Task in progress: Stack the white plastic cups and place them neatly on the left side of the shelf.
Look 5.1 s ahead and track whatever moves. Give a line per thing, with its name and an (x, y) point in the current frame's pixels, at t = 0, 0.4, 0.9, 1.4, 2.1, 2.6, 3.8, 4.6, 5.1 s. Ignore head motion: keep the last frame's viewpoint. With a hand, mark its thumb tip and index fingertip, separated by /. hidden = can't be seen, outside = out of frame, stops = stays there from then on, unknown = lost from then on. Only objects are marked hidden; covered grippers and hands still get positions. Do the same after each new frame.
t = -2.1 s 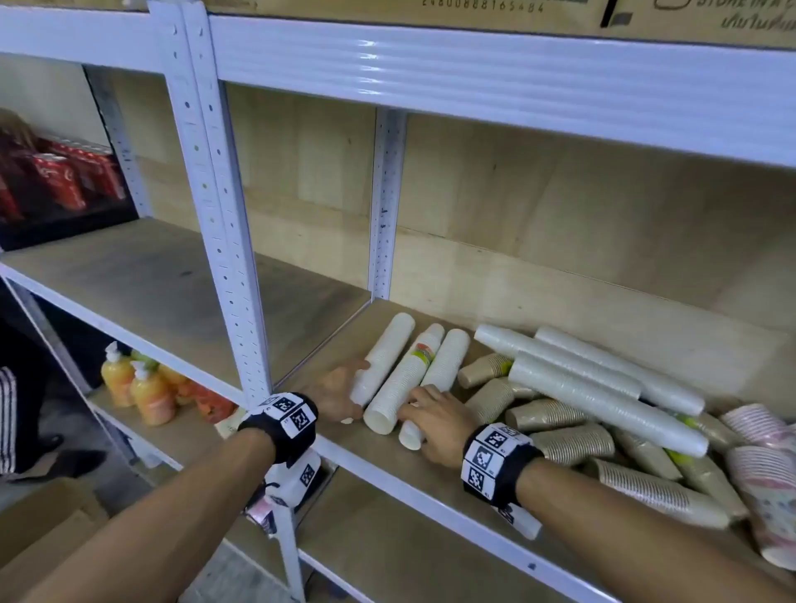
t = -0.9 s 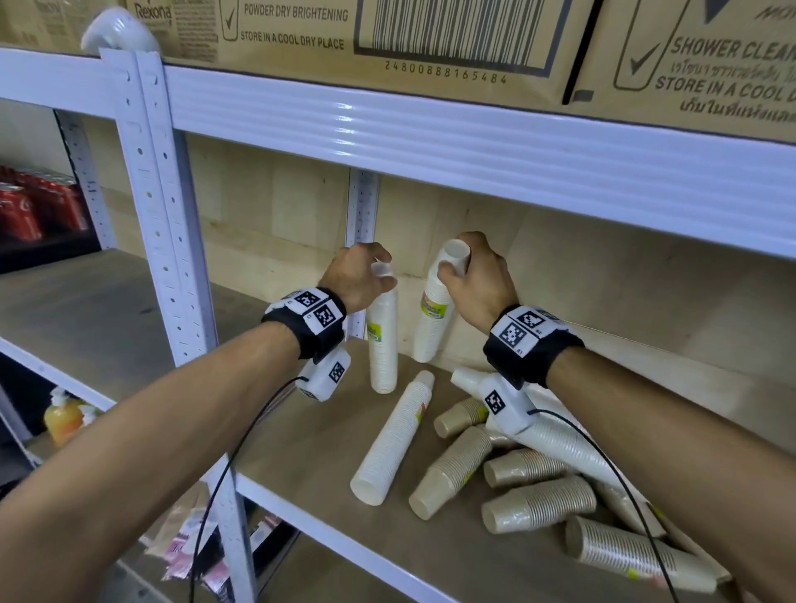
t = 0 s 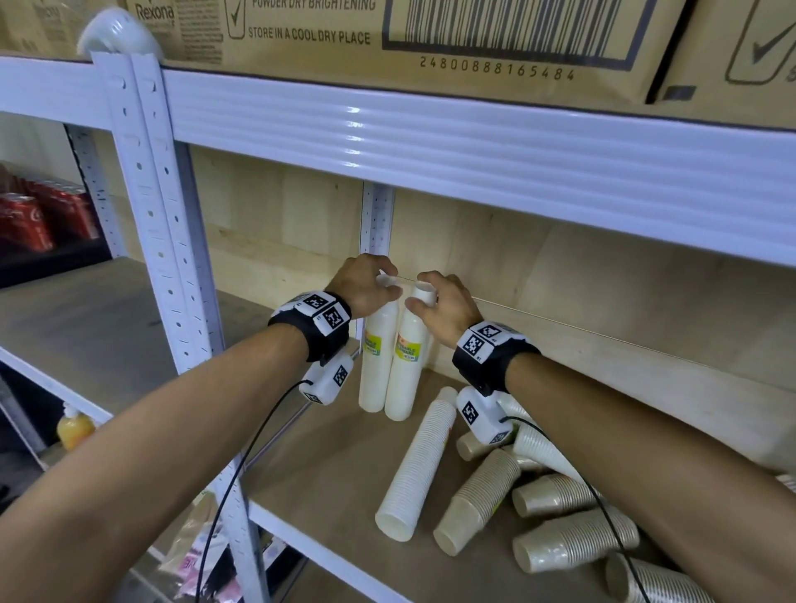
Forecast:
stack of white plastic cups: (377, 344) (379, 351) (378, 349) (380, 352) (417, 387) stops
stack of white plastic cups: (409, 352) (410, 355) (410, 353) (411, 353) (429, 324) stops
stack of white plastic cups: (418, 464) (418, 464) (418, 464) (418, 464) (418, 464) (423, 471) (430, 455) (444, 359) (408, 380)
stack of white plastic cups: (540, 438) (540, 438) (540, 438) (540, 438) (540, 438) (550, 427) (555, 415) (540, 351) (452, 391)
left hand: (400, 290)/(397, 280) (401, 289)/(397, 280) (398, 296)/(397, 280) (401, 291)/(394, 262) (471, 325)/(463, 276) (447, 435)/(438, 383) (442, 462)/(437, 401) (447, 388)/(432, 336) (410, 407)/(398, 351)
right hand: (412, 298)/(418, 277) (417, 300)/(414, 275) (420, 301)/(415, 277) (416, 304)/(431, 258) (526, 375)/(539, 326) (566, 424)/(559, 391) (562, 436)/(561, 402) (505, 353)/(528, 329) (428, 401)/(447, 371)

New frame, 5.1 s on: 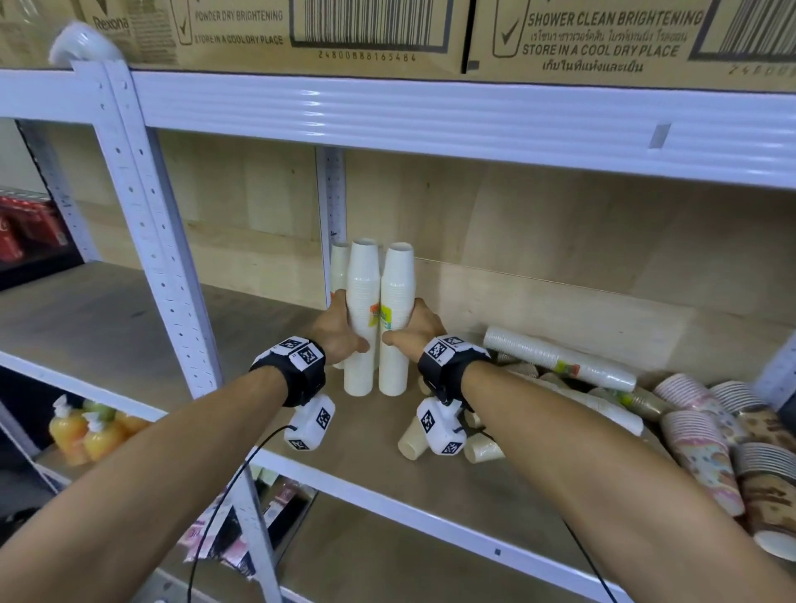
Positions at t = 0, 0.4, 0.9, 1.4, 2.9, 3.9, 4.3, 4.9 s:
stack of white plastic cups: (362, 318) (358, 341) (358, 340) (359, 339) (329, 322) (335, 304) stops
stack of white plastic cups: (396, 320) (391, 343) (390, 341) (391, 341) (359, 323) (361, 313) stops
stack of white plastic cups: (585, 404) (585, 404) (585, 404) (585, 404) (585, 404) (585, 404) (585, 404) (572, 379)
left hand: (369, 345)/(356, 302) (366, 364)/(355, 319) (376, 281)/(357, 258) (375, 277)/(368, 262) (339, 263)/(341, 251) (389, 229)/(389, 215) (497, 271)/(495, 258) (566, 394)/(570, 366)
right hand: (383, 338)/(398, 315) (376, 367)/(385, 340) (377, 287)/(397, 277) (384, 282)/(394, 270) (356, 269)/(359, 262) (416, 256)/(418, 241) (533, 290)/(539, 278) (608, 370)/(621, 344)

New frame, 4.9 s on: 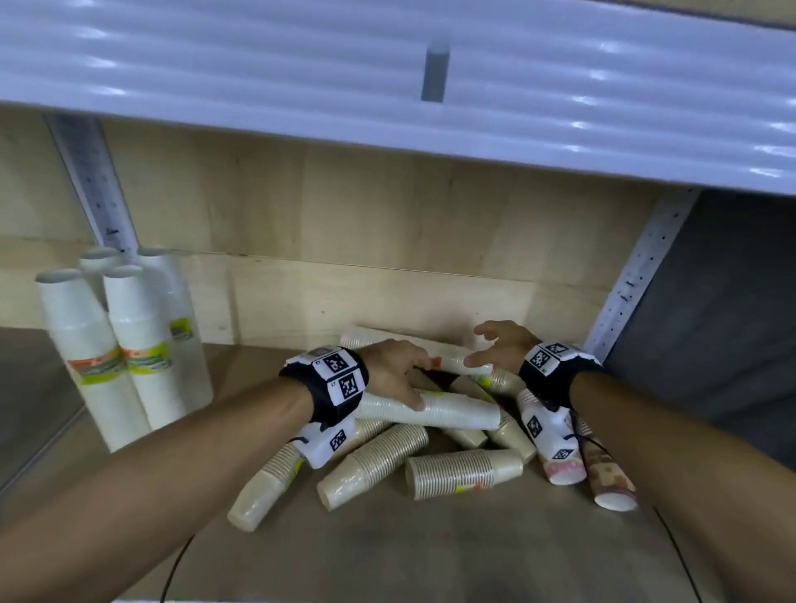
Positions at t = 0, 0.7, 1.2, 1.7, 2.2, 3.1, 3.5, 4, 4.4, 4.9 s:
stack of white plastic cups: (417, 408) (419, 408) (409, 386) (310, 301) (221, 328) (178, 399) (163, 411) (170, 401) stops
stack of white plastic cups: (417, 352) (417, 351) (420, 342) (379, 309) (288, 312) (223, 394) stops
left hand: (424, 404)/(428, 366) (414, 424)/(424, 393) (400, 410)/(421, 353) (326, 323)/(311, 283) (243, 347)/(218, 301) (203, 410)/(180, 354) (187, 322)/(154, 286) (183, 310)/(173, 283) (189, 310)/(191, 279) (185, 310)/(194, 286)
right hand: (465, 362)/(476, 329) (472, 379)/(467, 354) (479, 353)/(470, 331) (409, 276)/(410, 251) (291, 239)/(287, 208) (202, 317)/(200, 291) (193, 318)/(197, 296) (195, 318)/(200, 293) stops

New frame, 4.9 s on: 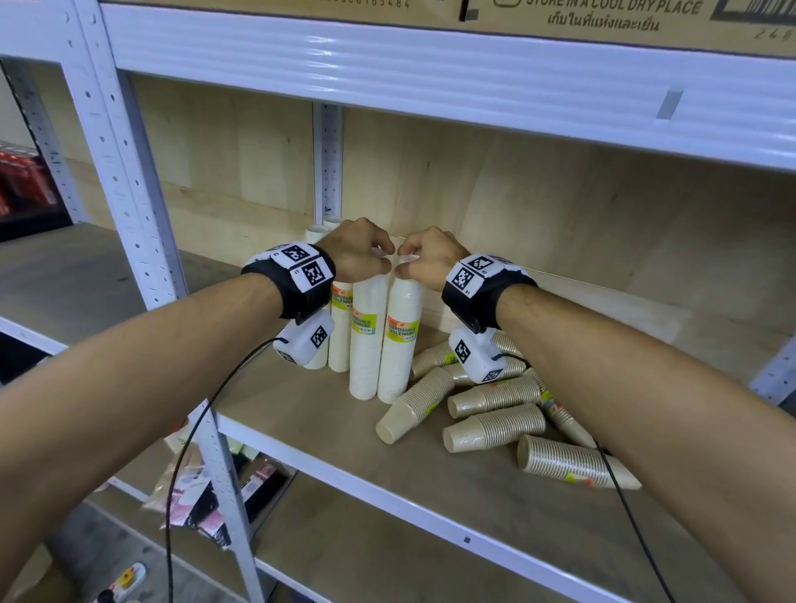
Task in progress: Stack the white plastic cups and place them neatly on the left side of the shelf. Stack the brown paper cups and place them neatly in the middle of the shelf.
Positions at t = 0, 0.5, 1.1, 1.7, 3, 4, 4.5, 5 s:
stack of white plastic cups: (367, 326) (365, 326) (303, 320) (284, 311) (290, 295) stops
stack of white plastic cups: (400, 331) (399, 331) (335, 321) (311, 311) (326, 287) stops
stack of brown paper cups: (414, 405) (414, 405) (414, 405) (414, 405) (414, 405) (413, 389) (408, 382) (392, 352)
stack of brown paper cups: (433, 359) (433, 359) (433, 359) (433, 359) (435, 356) (429, 353) (435, 335) (434, 324)
left hand: (389, 263)/(394, 249) (385, 267)/(392, 258) (320, 264)/(326, 253) (305, 254)/(310, 241) (417, 357)/(419, 335) (388, 412)/(400, 383) (387, 393)/(396, 368) (406, 327)/(411, 308)
right hand: (396, 270)/(400, 253) (393, 270)/(396, 254) (331, 258)/(335, 245) (312, 255)/(322, 237) (448, 347)/(447, 326) (429, 364)/(421, 338) (434, 348)/(430, 331) (430, 322)/(438, 302)

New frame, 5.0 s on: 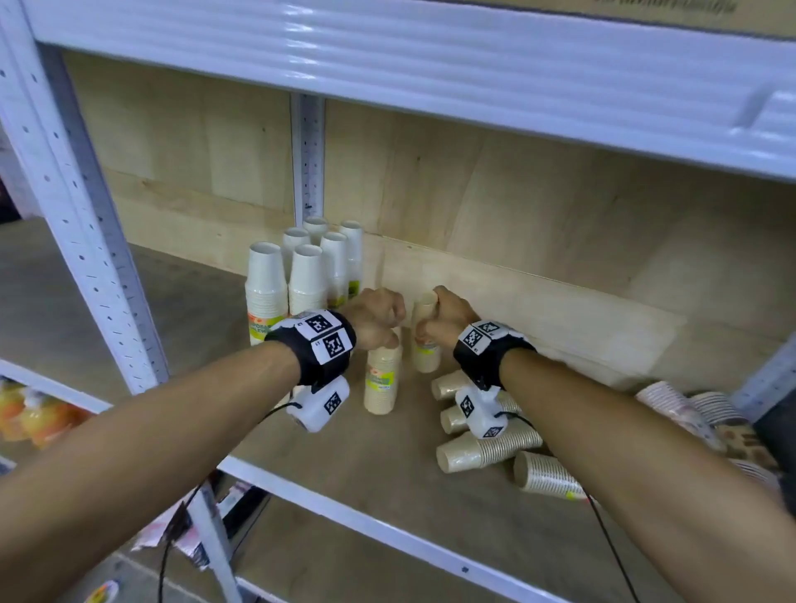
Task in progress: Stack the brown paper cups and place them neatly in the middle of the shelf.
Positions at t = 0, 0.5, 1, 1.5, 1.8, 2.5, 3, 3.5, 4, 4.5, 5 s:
stack of brown paper cups: (383, 372) (383, 362) (384, 369) (393, 350) (401, 324) (406, 314) (419, 325) stops
stack of brown paper cups: (427, 334) (415, 366) (417, 370) (424, 350) (428, 323) (432, 311) (446, 327) stops
stack of brown paper cups: (463, 416) (463, 416) (463, 416) (463, 416) (463, 416) (463, 416) (463, 416) (463, 416) (491, 407) (489, 403) (468, 381)
stack of brown paper cups: (488, 446) (488, 446) (488, 446) (488, 446) (488, 446) (488, 446) (488, 446) (488, 446) (480, 449) (478, 445) (515, 405)
left hand: (397, 341)/(402, 318) (401, 329)/(398, 305) (401, 328)/(399, 313) (407, 312)/(411, 292) (409, 295)/(415, 281) (405, 295)/(409, 289) (439, 305)/(439, 290) (467, 402)/(468, 382) (461, 432)/(467, 408) (461, 426)/(465, 397) (471, 371)/(473, 354)
right hand: (422, 333)/(429, 311) (410, 355)/(421, 334) (420, 335)/(417, 310) (424, 321)/(425, 305) (428, 307)/(429, 298) (423, 304)/(427, 283) (462, 322)/(467, 300) (478, 412)/(475, 386) (469, 468)/(467, 430) (467, 467)/(463, 427) (503, 400)/(518, 367)

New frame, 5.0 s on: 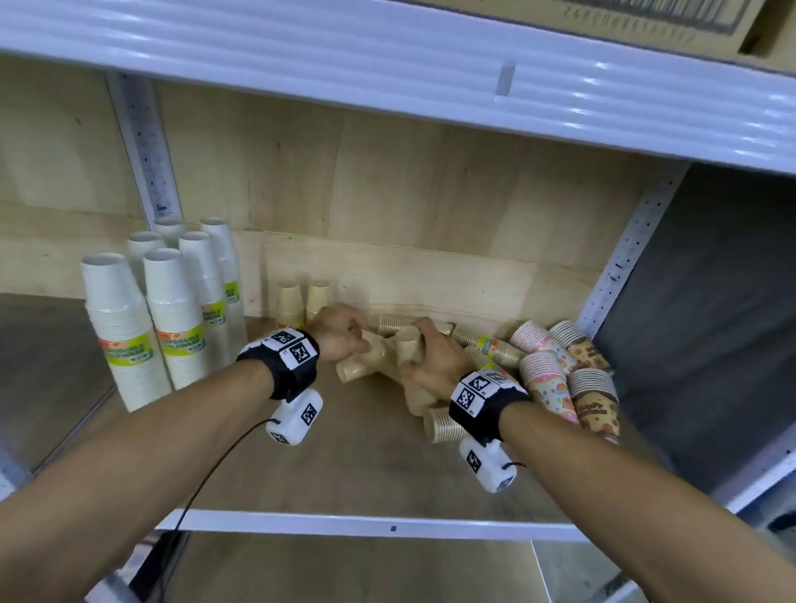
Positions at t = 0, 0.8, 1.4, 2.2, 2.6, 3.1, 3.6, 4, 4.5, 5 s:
stack of brown paper cups: (367, 358) (380, 365) (377, 365) (377, 366) (374, 367) (302, 362) (278, 344) (278, 346) (277, 344) (325, 336)
stack of brown paper cups: (414, 369) (410, 366) (408, 366) (409, 369) (407, 372) (346, 369) (315, 342) (313, 344) (313, 337) hidden
left hand: (370, 348)/(369, 332) (404, 327)/(396, 315) (396, 327)/(394, 317) (392, 327)/(397, 318) (384, 325)/(391, 316) (307, 322)/(315, 319) (282, 303)/(283, 300) (288, 307)/(289, 301) (293, 296)/(301, 289) (369, 297)/(372, 283)
right hand: (401, 367)/(410, 334) (403, 332)/(418, 312) (412, 328)/(414, 325) (413, 332)/(414, 329) (403, 335)/(409, 329) (345, 333)/(348, 323) (312, 318)/(313, 306) (313, 314)/(310, 308) (320, 313)/(320, 297) (397, 332)/(398, 307)

